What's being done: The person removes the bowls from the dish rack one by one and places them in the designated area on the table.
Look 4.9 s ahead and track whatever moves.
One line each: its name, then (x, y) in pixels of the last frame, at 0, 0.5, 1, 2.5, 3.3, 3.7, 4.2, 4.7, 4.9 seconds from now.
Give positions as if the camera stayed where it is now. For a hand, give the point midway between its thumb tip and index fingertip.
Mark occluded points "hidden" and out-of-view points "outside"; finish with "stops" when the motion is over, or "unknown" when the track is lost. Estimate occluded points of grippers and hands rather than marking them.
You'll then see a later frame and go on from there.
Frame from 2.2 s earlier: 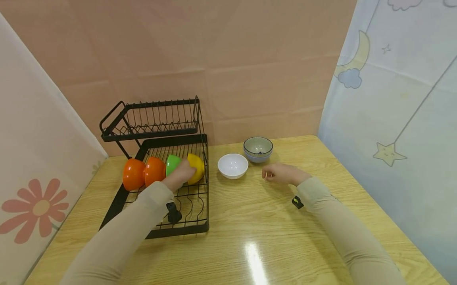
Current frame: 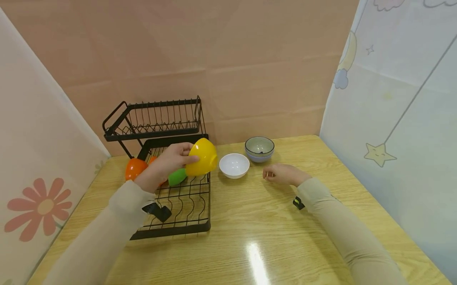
yellow bowl: (201, 158) (220, 147) (235, 168) (231, 168) stops
left hand: (202, 155) (220, 167) (232, 187) (227, 187) stops
right hand: (269, 180) (270, 179) (269, 179) (242, 165) (239, 186) stops

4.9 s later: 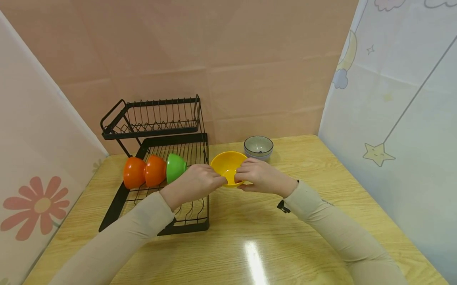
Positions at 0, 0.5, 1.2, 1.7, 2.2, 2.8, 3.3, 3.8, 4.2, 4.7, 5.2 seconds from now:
yellow bowl: (230, 169) (230, 168) (231, 168) (231, 170) (230, 170) (230, 170) (231, 169) (233, 150) (230, 150) (229, 156) (231, 161)
left hand: (226, 187) (227, 186) (229, 188) (210, 157) (203, 165) (202, 182) (199, 191) stops
right hand: (241, 187) (241, 187) (241, 188) (241, 189) (241, 189) (241, 189) (241, 187) (241, 166) (234, 163) (233, 168) (234, 171)

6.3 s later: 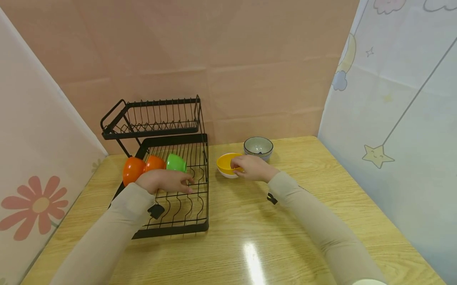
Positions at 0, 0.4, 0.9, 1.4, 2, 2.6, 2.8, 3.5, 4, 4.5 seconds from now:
left hand: (196, 190) (196, 190) (196, 190) (196, 190) (199, 189) (199, 190) (198, 178) (172, 160) stops
right hand: (237, 172) (237, 172) (237, 175) (243, 172) (264, 171) (272, 177) (271, 177) stops

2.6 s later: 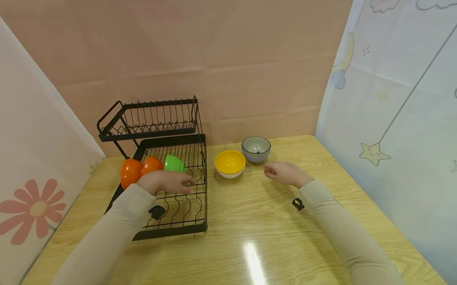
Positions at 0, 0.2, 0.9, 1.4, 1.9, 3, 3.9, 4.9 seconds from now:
green bowl: (174, 167) (174, 167) (174, 167) (175, 170) (174, 171) (192, 160) (226, 166) (228, 173)
left hand: (197, 190) (196, 178) (170, 161) (170, 163) (169, 163) (195, 157) (225, 185) (228, 192)
right hand: (270, 176) (270, 177) (266, 179) (266, 179) (267, 179) (265, 178) (266, 178) (257, 159)

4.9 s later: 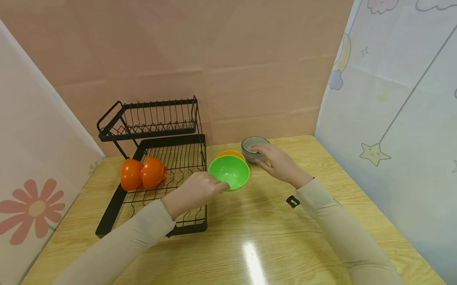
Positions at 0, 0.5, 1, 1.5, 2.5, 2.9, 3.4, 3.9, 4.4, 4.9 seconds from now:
left hand: (227, 191) (227, 190) (227, 190) (227, 190) (228, 193) (220, 169) (197, 161) (197, 185) (198, 192) (198, 192)
right hand: (256, 158) (237, 174) (237, 187) (239, 189) unknown

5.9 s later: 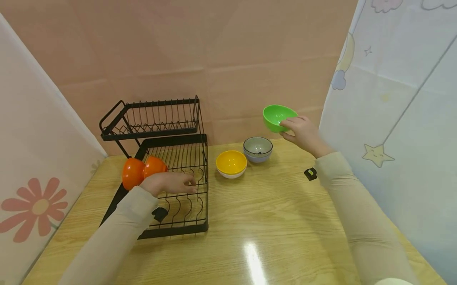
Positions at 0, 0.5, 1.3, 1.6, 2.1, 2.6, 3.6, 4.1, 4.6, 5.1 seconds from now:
green bowl: (280, 119) (298, 139) (295, 149) stops
right hand: (285, 132) (301, 144) (297, 155) (295, 156) (292, 157) (291, 162) (288, 143) (269, 156) (261, 179) (263, 184)

